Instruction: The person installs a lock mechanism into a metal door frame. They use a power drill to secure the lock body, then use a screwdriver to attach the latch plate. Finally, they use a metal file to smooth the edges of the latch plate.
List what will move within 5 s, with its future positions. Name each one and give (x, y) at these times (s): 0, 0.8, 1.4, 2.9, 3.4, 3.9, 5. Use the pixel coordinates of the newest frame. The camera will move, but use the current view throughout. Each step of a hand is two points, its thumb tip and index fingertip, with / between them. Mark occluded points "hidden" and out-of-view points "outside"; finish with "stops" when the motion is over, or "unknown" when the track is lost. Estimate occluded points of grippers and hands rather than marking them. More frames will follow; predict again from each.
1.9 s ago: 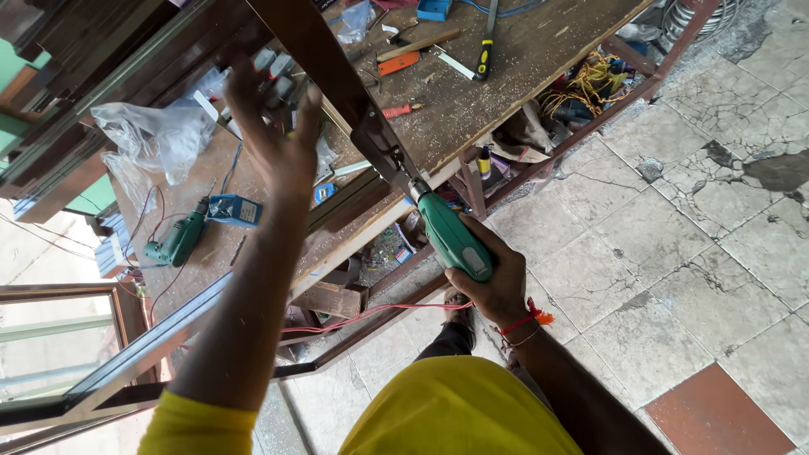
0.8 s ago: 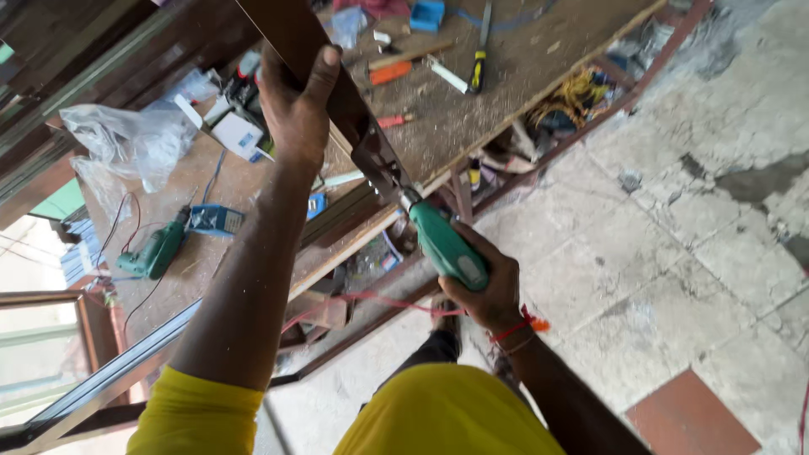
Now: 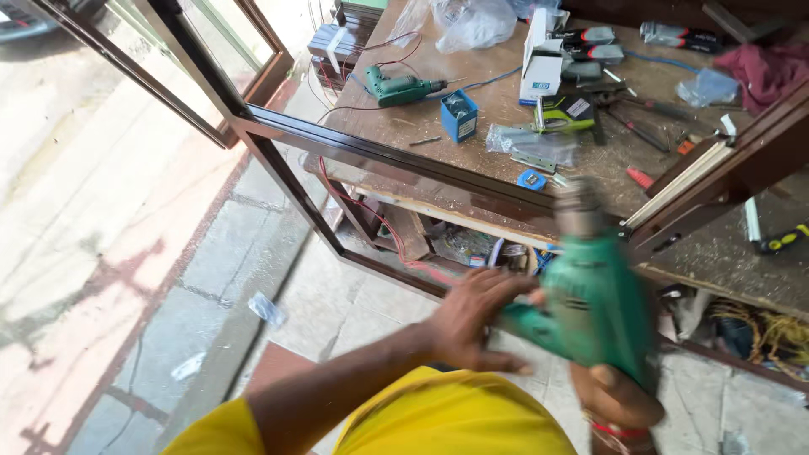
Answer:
green power drill with silver chuck: (588, 303) (465, 210) (481, 137) (473, 115) stops
brown metal door frame: (619, 240) (619, 240) (619, 240) (596, 284) (675, 287) outside (587, 288)
left hand: (519, 369)/(531, 293) (467, 273)/(460, 270) (498, 184)/(472, 165) (621, 238)/(611, 154) outside unknown
right hand: (596, 372)/(612, 278) (544, 348)/(537, 345) (580, 404)/(574, 397) (582, 299)/(599, 275) (594, 291)/(614, 279) (798, 370)/outside (751, 329)/(730, 333)

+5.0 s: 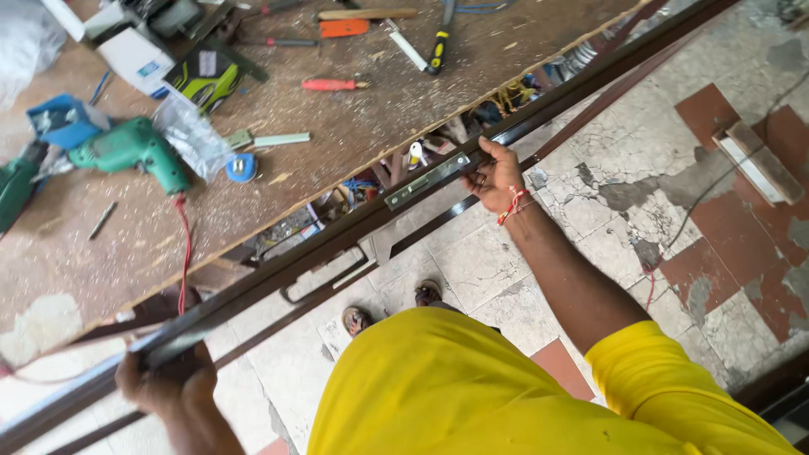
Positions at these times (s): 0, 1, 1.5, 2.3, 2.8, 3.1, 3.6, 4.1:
brown metal door frame: (373, 221) (346, 223) (349, 227) (329, 184) (329, 181) (323, 183) (322, 188) (340, 184)
bunch of metal keys: hidden (391, 159) (391, 151) (448, 154) (406, 177) (404, 181) (411, 199) (411, 173)
left hand: (122, 354)/(136, 329) (115, 339)/(139, 329) (123, 346)/(147, 340) (93, 294)/(133, 298) (93, 293)/(140, 297) (114, 290)/(75, 318) (239, 249)/(223, 225) (249, 252)/(233, 228)
right hand: (483, 138)/(477, 150) (381, 152)/(384, 153) (366, 124)/(367, 133) (438, 165)/(436, 174) (404, 177)/(402, 194) (404, 181)/(401, 196) (412, 201)/(407, 212) (411, 172)/(408, 191)

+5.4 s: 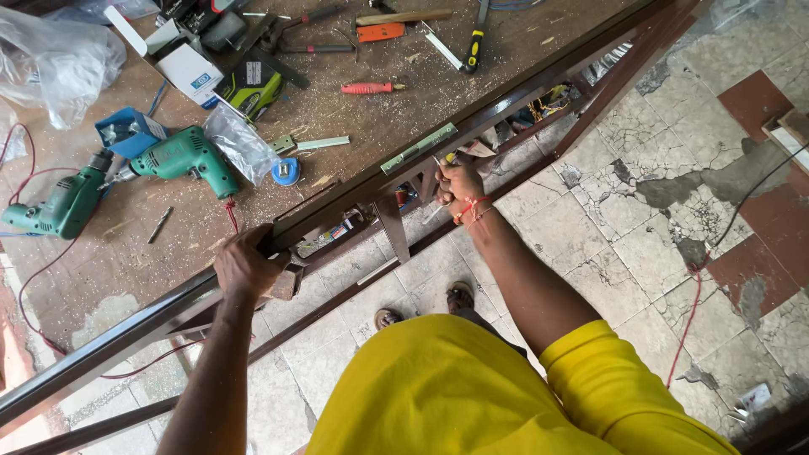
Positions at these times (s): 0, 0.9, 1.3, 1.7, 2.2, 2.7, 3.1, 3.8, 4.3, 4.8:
bunch of metal keys: (441, 177) (446, 177) (443, 168) (440, 165) (441, 164) (442, 168) (448, 178) (450, 188) (388, 210) (386, 219)
left hand: (290, 250)/(276, 227) (288, 252)/(273, 225) (290, 249)/(277, 229) (288, 252)/(276, 226) (289, 249)/(275, 222) (290, 250)/(275, 223) (290, 250)/(277, 225) (290, 248)/(276, 223) (381, 211)/(380, 205) (369, 216)/(389, 205)
right hand: (436, 152)/(434, 170) (442, 159)/(438, 170) (441, 163)/(441, 175) (439, 159)/(438, 173) (436, 151)/(438, 164) (430, 163)/(445, 165) (439, 154)/(437, 171) (448, 183)/(449, 195) (410, 221)/(411, 210) (414, 230)/(414, 223)

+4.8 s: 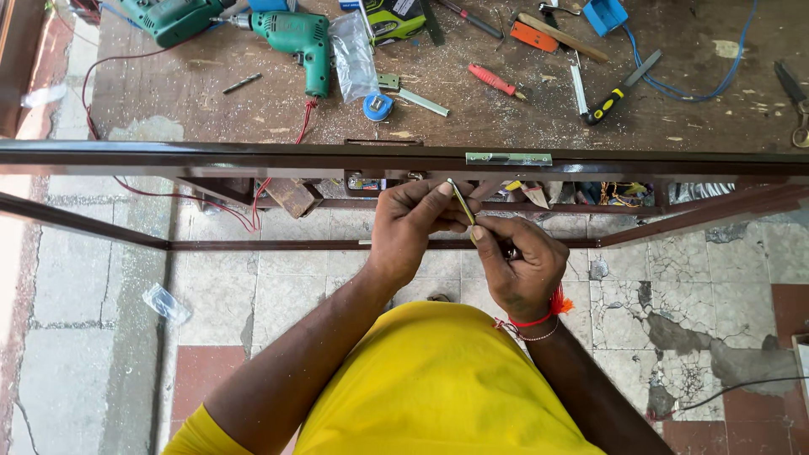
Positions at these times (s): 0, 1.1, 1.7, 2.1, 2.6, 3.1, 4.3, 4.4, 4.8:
bunch of metal keys: (460, 202) (438, 199) (408, 188) (440, 184) (480, 175) (475, 167) (480, 169) stops
metal file with yellow and black handle: (622, 88) (622, 88) (624, 88) (664, 58) (537, 141) (546, 141) (546, 150) (536, 167) (518, 185)
left hand: (447, 190)/(468, 192) (433, 197)/(442, 200) (398, 192)/(391, 178) (431, 183)/(430, 174) (485, 153)/(486, 142) (484, 158)/(477, 146) (467, 157)/(483, 159) (471, 158)/(485, 159) (477, 156)/(488, 154)
right hand: (480, 227)/(483, 221) (468, 223)/(468, 212) (587, 92)/(607, 101) (628, 87)/(632, 80) (506, 172)/(508, 164) (506, 168)/(510, 167) (516, 181)/(524, 171) (518, 197)/(531, 178) (514, 218)/(529, 184)

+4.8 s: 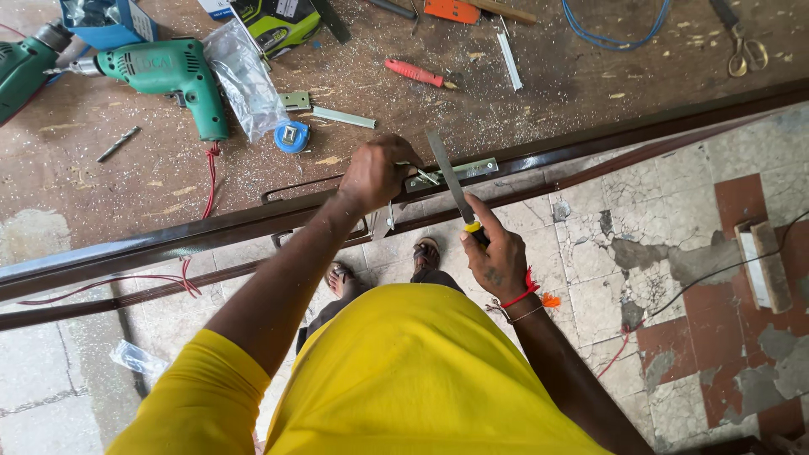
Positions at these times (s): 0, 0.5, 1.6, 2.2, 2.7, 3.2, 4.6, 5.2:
bunch of metal keys: (417, 174) (407, 154) (440, 180) (420, 164) (396, 130) (407, 137) (368, 117) (368, 119)
metal file with yellow and black handle: (459, 196) (460, 198) (493, 131) (479, 137) (441, 190) (438, 181) (419, 195) (415, 187)
left hand: (409, 166)/(420, 162) (412, 159)/(419, 138) (433, 196)/(434, 188) (400, 142)/(412, 162) (376, 97)/(386, 125) (387, 100)/(398, 121) (353, 86)/(371, 110) (343, 88)/(359, 114)
right hand: (461, 233)/(470, 193) (463, 235)/(471, 194) (462, 170)/(464, 170) (450, 179)/(447, 172) (469, 236)/(465, 184) (464, 232)/(460, 178) (451, 229)/(439, 174) (447, 230)/(434, 176)

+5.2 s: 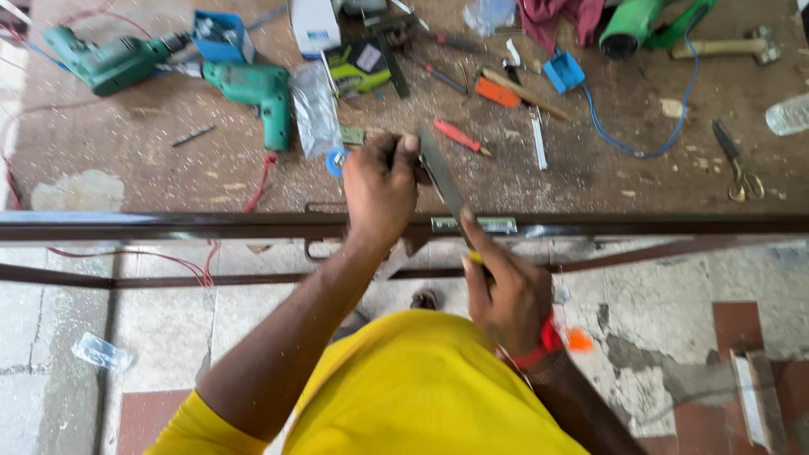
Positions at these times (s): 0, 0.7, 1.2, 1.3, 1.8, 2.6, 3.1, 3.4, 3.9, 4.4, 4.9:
bunch of metal keys: (421, 159) (434, 160) (454, 202) (456, 206) (454, 210) (450, 225) (458, 232) (457, 225) (463, 238) (458, 223) (444, 207)
metal file with yellow and black handle: (458, 212) (488, 168) (526, 174) (526, 176) (542, 185) (574, 188) (502, 195) (494, 252) (485, 223) (475, 215) (468, 206)
left hand: (409, 131)/(414, 154) (414, 144)/(421, 171) (440, 182)/(434, 218) (441, 183)/(434, 219) (435, 192)/(437, 221) (426, 221)/(443, 230) (447, 228)/(458, 252) (447, 235)/(442, 247) (451, 242)/(445, 252) (444, 229)/(435, 241) (431, 218)/(426, 211)
right hand: (468, 263)/(468, 214) (484, 231)/(496, 177) (498, 218)/(493, 223) (498, 225)/(492, 227) (504, 231)/(498, 226) (511, 236)/(511, 225) (491, 261)/(506, 213) (506, 299)/(509, 251) (502, 282)/(498, 233) (496, 278)/(491, 233) (495, 271)/(487, 221)

